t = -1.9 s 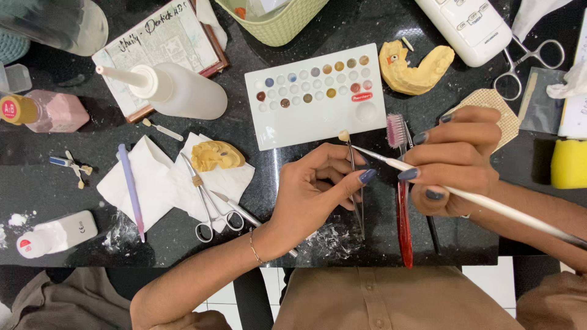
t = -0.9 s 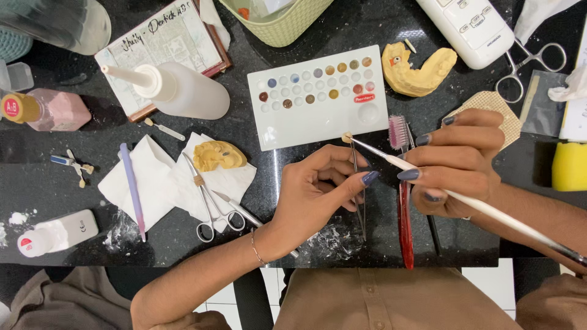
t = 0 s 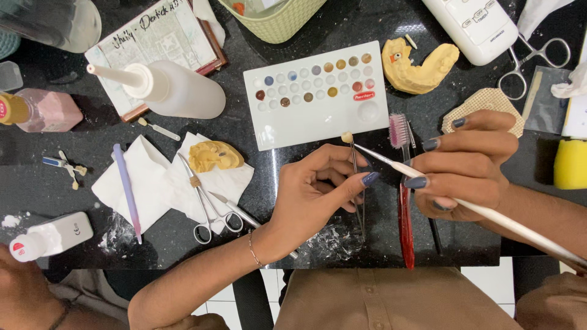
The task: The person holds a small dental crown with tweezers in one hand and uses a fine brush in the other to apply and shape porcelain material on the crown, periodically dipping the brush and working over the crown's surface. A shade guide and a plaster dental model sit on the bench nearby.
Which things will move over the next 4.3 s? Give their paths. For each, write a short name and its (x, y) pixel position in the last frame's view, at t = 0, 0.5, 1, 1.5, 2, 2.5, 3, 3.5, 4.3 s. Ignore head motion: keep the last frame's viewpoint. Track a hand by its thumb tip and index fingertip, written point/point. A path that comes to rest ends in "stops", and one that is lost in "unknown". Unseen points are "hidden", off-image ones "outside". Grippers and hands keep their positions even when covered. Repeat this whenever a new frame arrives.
small dental crown: (348, 138) (349, 135) (349, 135) (350, 134) (347, 133) (349, 135) (347, 134) (346, 134) (333, 123)
left hand: (365, 180)/(362, 164) (366, 178)/(363, 163) (365, 177)/(362, 161) (365, 175)/(362, 160) (363, 176)/(360, 161) (366, 178)/(363, 163) (364, 176)/(361, 161) (364, 177)/(361, 162) (353, 162)/(357, 171)
right hand: (423, 194)/(423, 181) (420, 193)/(420, 180) (422, 194)/(425, 175) (417, 194)/(424, 179) (417, 193)/(416, 177) (415, 194)/(420, 180) (429, 200)/(428, 184) (431, 193)/(450, 188) (411, 190)/(421, 177)

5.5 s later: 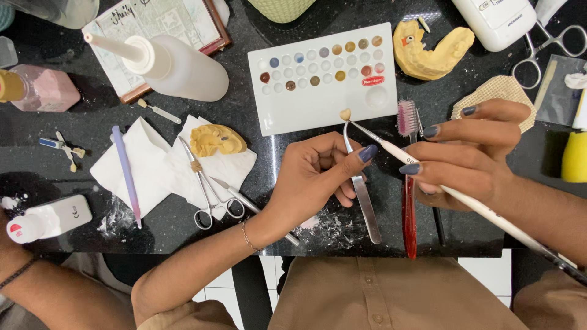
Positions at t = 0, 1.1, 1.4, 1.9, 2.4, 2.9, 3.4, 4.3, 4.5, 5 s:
fine white-handled brush: (463, 198) (465, 195) (465, 196) (464, 196) (490, 174) (453, 152) (422, 180) (462, 156) (442, 142) (470, 119)
curved metal tweezers: (358, 182) (359, 181) (359, 182) (359, 181) (354, 180) (328, 153) (311, 146) (337, 171) (342, 177) (318, 147)
small dental crown: (346, 115) (347, 115) (348, 115) (349, 115) (343, 110) (273, 104) (295, 107) (347, 169) (352, 187) (323, 201)
left hand: (365, 156)/(364, 165) (367, 156)/(365, 165) (366, 156)/(364, 165) (366, 155)/(364, 164) (359, 152)/(362, 163) (310, 128)/(338, 124) (294, 146)/(318, 141) (342, 165)/(347, 154) (350, 176)/(353, 164) (335, 157)/(337, 146)
right hand: (408, 187)/(423, 171) (416, 183)/(428, 170) (412, 184)/(425, 168) (414, 184)/(429, 170) (469, 180)/(473, 156) (411, 147)/(426, 150) (391, 179)/(393, 178) (399, 126)/(416, 116) (408, 113)/(425, 107) (405, 107)/(417, 91)

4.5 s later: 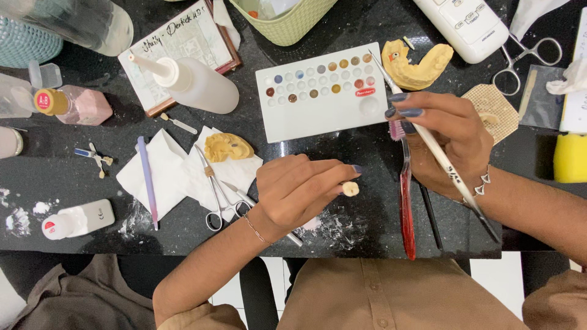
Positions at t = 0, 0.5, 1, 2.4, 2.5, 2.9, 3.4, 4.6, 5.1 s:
fine white-handled brush: (434, 147) (459, 125) (448, 110) (448, 109) (451, 110) (462, 103) (475, 145) (492, 269) (496, 272)
curved metal tweezers: (341, 180) (318, 153) (320, 145) (328, 144) (328, 145) (328, 149) hidden (338, 165) (339, 166)
small dental crown: (350, 189) (324, 202) (336, 197) (347, 198) (347, 197) (350, 190) (352, 158) (369, 214) (369, 215)
left hand: (349, 180)/(350, 167) (335, 162)/(335, 151) (329, 160)/(338, 147) (341, 160)/(346, 148) (340, 160)/(345, 148) (344, 160)/(347, 148) (347, 148)/(345, 134) (366, 184)/(365, 172) (367, 183)/(366, 171)
right hand: (402, 122)/(416, 115) (399, 116)/(408, 102) (397, 112)/(403, 94) (397, 108)/(405, 90) (397, 108)/(403, 90) (401, 109)/(408, 93) (442, 142)/(441, 126) (506, 274)/(503, 267) (496, 255)/(497, 249)

